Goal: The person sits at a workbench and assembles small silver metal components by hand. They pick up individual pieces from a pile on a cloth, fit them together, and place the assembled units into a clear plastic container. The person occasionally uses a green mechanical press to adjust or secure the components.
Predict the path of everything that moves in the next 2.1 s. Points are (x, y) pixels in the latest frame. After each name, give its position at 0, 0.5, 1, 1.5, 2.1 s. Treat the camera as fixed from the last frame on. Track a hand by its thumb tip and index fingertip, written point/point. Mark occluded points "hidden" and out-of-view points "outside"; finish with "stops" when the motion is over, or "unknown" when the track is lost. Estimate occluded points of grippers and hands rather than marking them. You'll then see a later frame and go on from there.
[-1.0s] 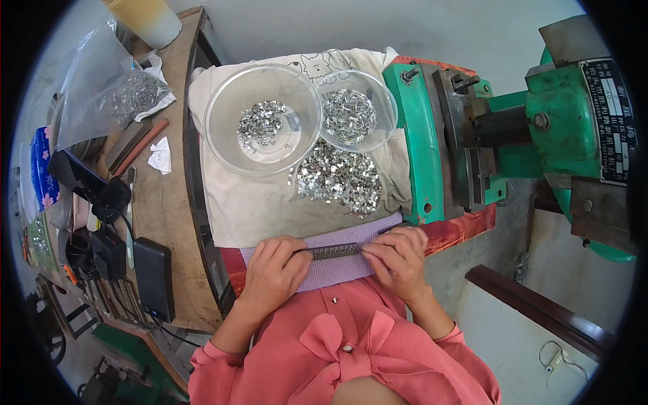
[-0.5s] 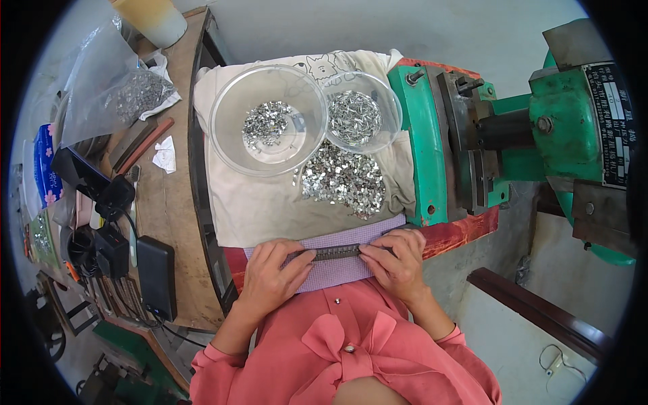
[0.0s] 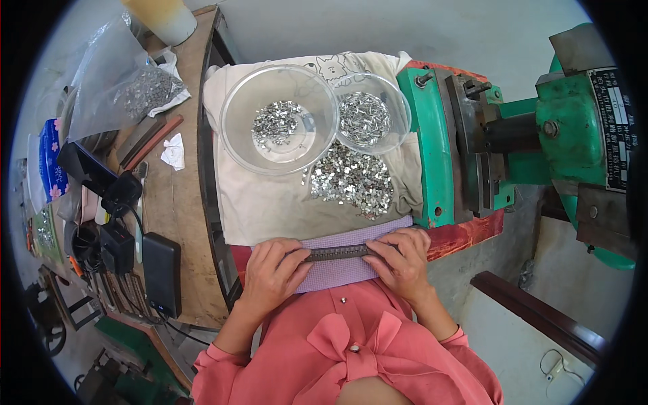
dark slotted metal strip: (337, 252) (334, 248) (327, 237) stops
left hand: (306, 266)/(306, 253) (305, 260)/(304, 249) (299, 250)/(297, 234) stops
right hand: (368, 259)/(370, 244) (362, 256)/(365, 242) (358, 245)/(361, 232) (386, 192)/(390, 181) (362, 135)/(367, 120)

